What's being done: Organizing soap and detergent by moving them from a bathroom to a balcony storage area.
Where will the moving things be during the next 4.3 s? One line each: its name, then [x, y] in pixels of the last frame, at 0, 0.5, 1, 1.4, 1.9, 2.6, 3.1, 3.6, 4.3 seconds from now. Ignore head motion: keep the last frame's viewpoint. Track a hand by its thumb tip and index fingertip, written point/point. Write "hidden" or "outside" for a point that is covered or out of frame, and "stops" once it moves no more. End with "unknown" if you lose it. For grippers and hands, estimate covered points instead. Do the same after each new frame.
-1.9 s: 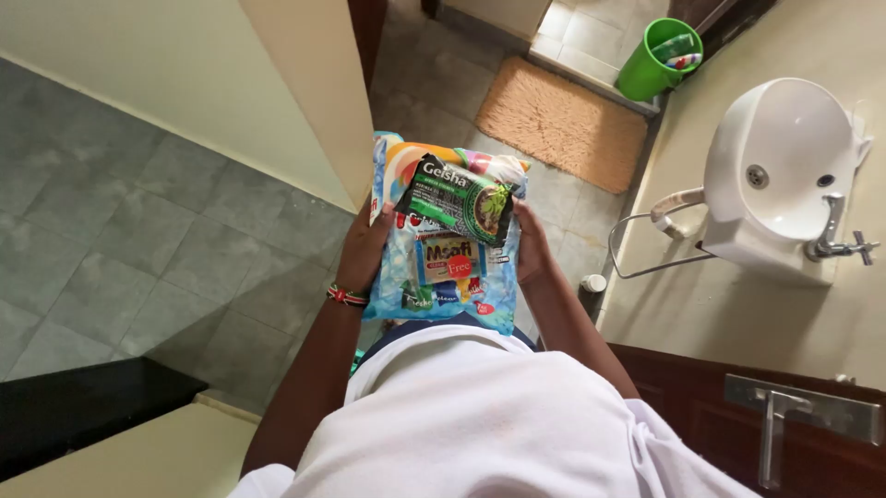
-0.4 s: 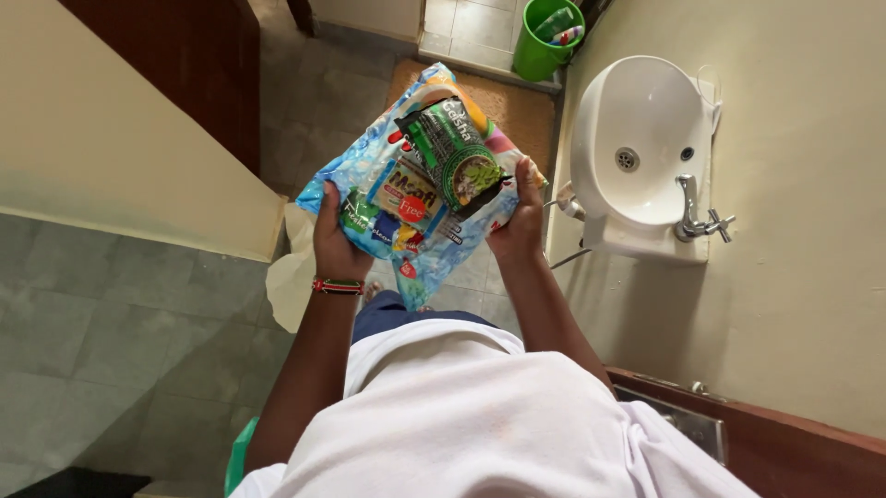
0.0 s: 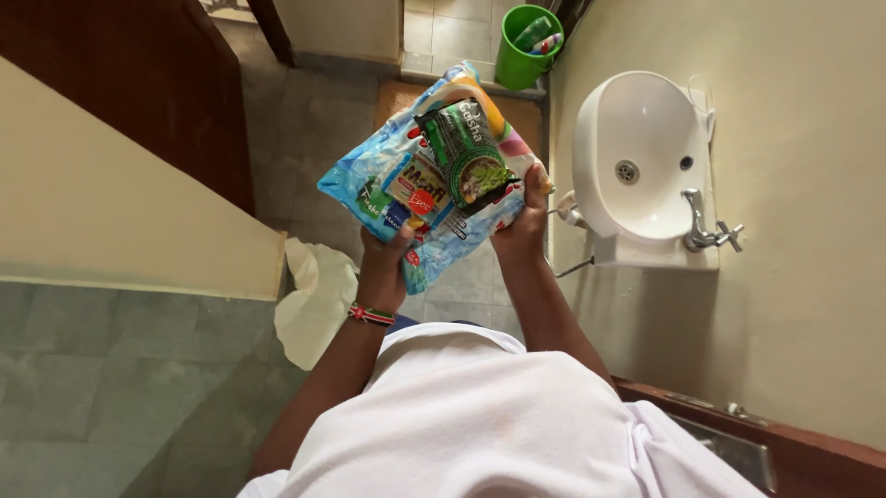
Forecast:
blue Msafi detergent bag: [432, 177] [388, 149] [369, 159] [380, 154] [412, 131] [460, 119] [464, 108] [421, 119] [393, 76]
green Geisha soap packet: [465, 155] [411, 129] [403, 159] [414, 153] [443, 126] [494, 113] [497, 99] [453, 105] [413, 67]
left hand: [404, 229]/[398, 199] [353, 191]/[341, 170] [328, 189]/[319, 161] [303, 137]/[325, 136] [348, 110]/[357, 110] [400, 100]/[407, 105] [406, 97]/[413, 105] [366, 119]/[371, 123] [320, 54]/[336, 64]
right hand: [542, 166]/[506, 143] [508, 156]/[472, 141] [445, 139]/[440, 137] [455, 133]/[452, 131] [498, 92]/[480, 99] [538, 43]/[520, 65] [566, 51]/[541, 68] [492, 110]/[481, 119] [471, 56]/[453, 68]

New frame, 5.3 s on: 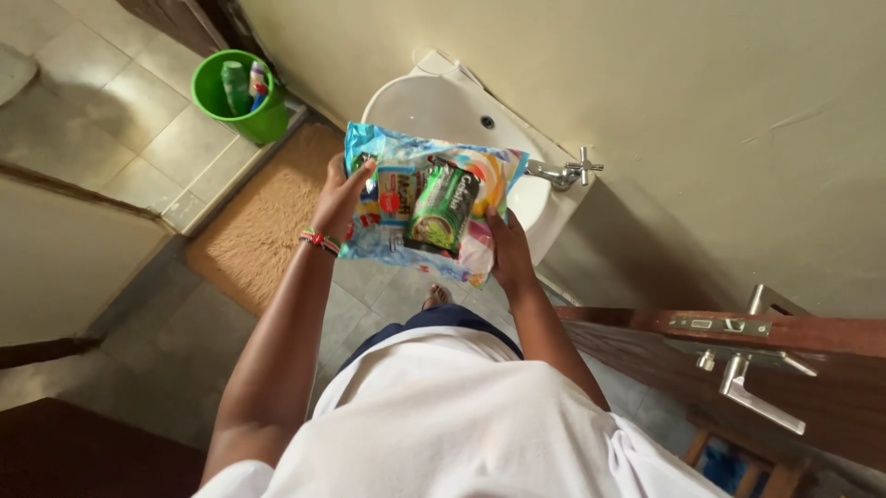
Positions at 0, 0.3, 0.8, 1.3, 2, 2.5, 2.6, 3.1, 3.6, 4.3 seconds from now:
blue Msafi detergent bag: [426, 203] [454, 189] [499, 156] [463, 113] [460, 129] [459, 142] [452, 144] [456, 134] [443, 137] [466, 144]
green Geisha soap packet: [442, 206] [456, 176] [436, 121] [407, 133] [397, 146] stops
left hand: [371, 159]/[359, 150] [429, 151]/[395, 138] [442, 138]/[431, 99] [422, 146]/[407, 115] [447, 67]/[446, 58] [457, 105]/[454, 102] [450, 87]/[449, 85] [437, 105]/[434, 98] [436, 104]/[441, 95] [450, 103]/[451, 102]
right hand: [493, 208]/[480, 198] [503, 192]/[495, 191] [555, 147]/[552, 170] [479, 108]/[490, 116] [465, 116]/[483, 109] [476, 106]/[479, 102] [469, 109]/[471, 105] [485, 124]/[489, 121] [448, 101]/[453, 93] [476, 94]/[482, 99]

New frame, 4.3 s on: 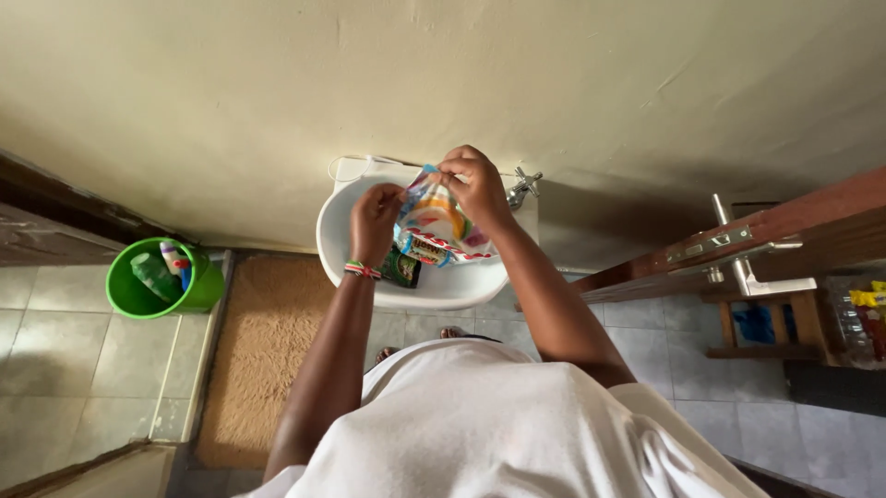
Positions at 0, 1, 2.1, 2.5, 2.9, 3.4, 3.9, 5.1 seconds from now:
left hand: [404, 195]/[403, 193] [394, 196]/[392, 195] [399, 208]/[404, 196] [403, 202]/[403, 193] [400, 194]/[396, 193] [390, 196]/[384, 186] [391, 183]/[392, 181] [386, 189]/[388, 185]
right hand: [429, 182]/[435, 181] [422, 187]/[431, 180] [408, 202]/[411, 194] [420, 188]/[428, 182] [406, 187]/[414, 184] [434, 167]/[442, 150] [482, 228]/[492, 220] [500, 228]/[509, 223]

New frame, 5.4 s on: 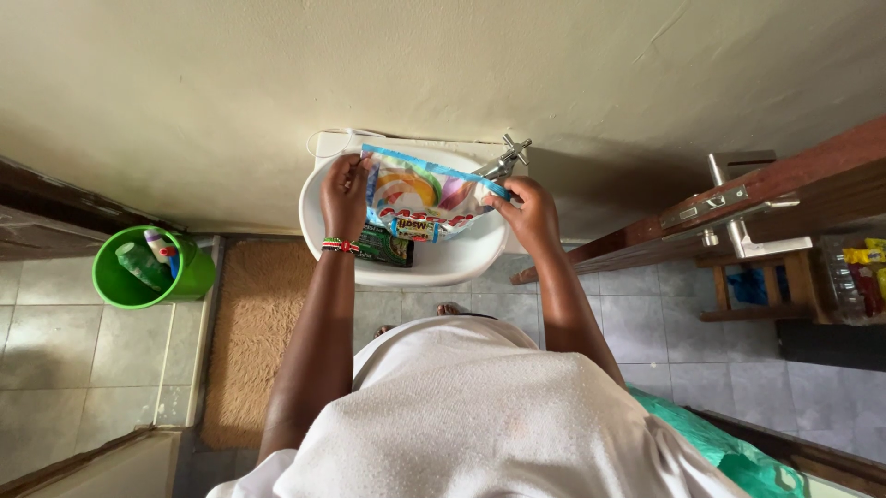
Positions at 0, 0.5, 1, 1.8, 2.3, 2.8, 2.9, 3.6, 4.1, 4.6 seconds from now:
green Geisha soap packet: [385, 248] [385, 248] [385, 248] [385, 248] [388, 242] [390, 247] [388, 247] [365, 273] [384, 268] [413, 251]
left hand: [368, 161]/[369, 160] [367, 163]/[368, 161] [367, 164]/[368, 163] [353, 192]/[350, 186] [379, 260]/[371, 224] [383, 268]/[377, 227] [382, 268]/[374, 229] [366, 273]/[357, 264] [383, 269]/[379, 261] [410, 249]/[407, 242]
right hand: [485, 200]/[495, 193] [486, 201]/[494, 192] [485, 201]/[496, 190] [360, 173]/[372, 161] [387, 176]/[401, 153] [398, 156]/[412, 144] [400, 156]/[412, 146] [397, 156]/[397, 150] [414, 154]/[416, 141] [439, 225]/[424, 201]

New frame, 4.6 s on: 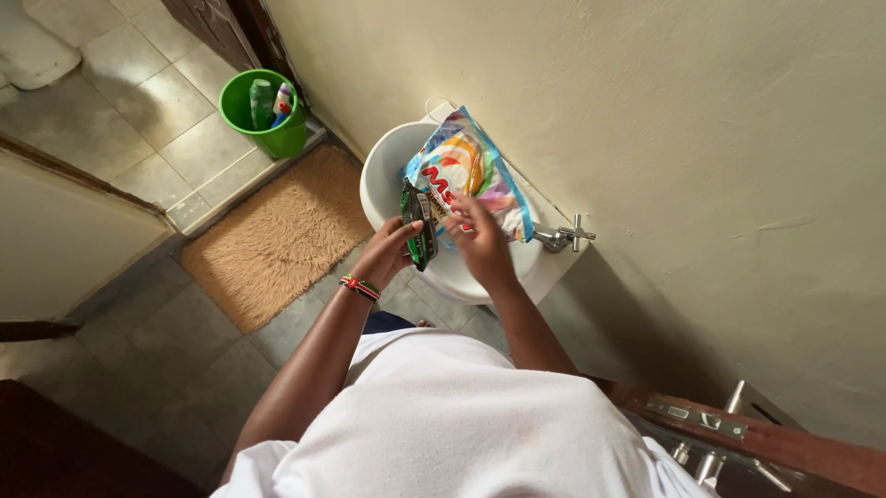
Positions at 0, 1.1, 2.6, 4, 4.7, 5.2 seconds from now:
green Geisha soap packet: [418, 225] [236, 294] outside outside outside outside
reddish-brown panelled wooden door: [69, 450] [69, 450] [69, 450] [69, 450] outside outside
left hand: [416, 222]/[423, 220] [248, 295]/[249, 267] outside outside outside outside
right hand: [450, 219]/[457, 193] [277, 278]/[271, 270] outside outside outside outside

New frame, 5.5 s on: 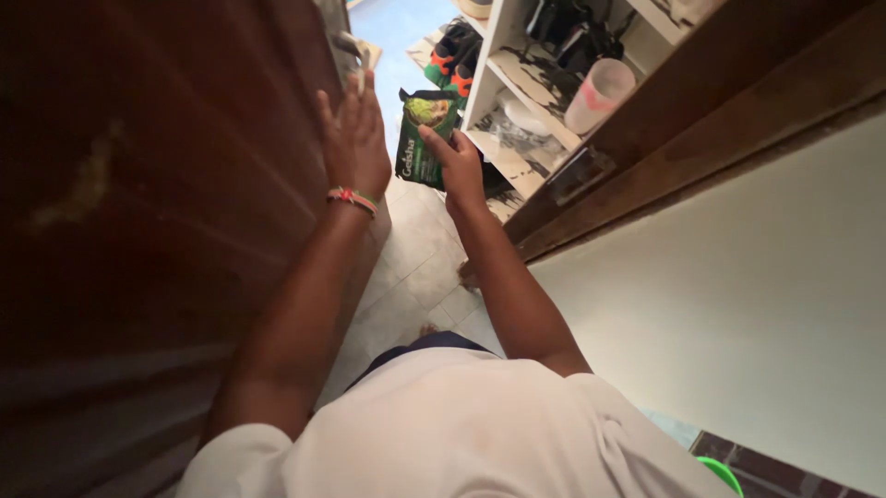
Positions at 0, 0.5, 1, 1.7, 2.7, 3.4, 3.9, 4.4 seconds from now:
green Geisha soap packet: [426, 138] [415, 136] [392, 150] [366, 175] [416, 181] [397, 178] [415, 196] [412, 186]
reddish-brown panelled wooden door: [159, 208] [149, 252] [161, 290] stops
white cabinet drawer: hidden hidden hidden [422, 122] [448, 194] [417, 169] [410, 184] [411, 182]
left hand: [370, 129]/[369, 86] [375, 151]/[381, 108] [372, 152]/[357, 127] [364, 177]/[358, 176] [418, 185]/[411, 179] [397, 182]/[395, 176] [413, 189]/[419, 188] [409, 203]/[403, 191]
right hand: [426, 130]/[425, 126] [414, 128]/[411, 126] [391, 143]/[391, 143] [368, 170]/[369, 177] [433, 204]/[442, 194] [414, 201]/[419, 194] [422, 204]/[431, 201] [411, 231]/[406, 216]

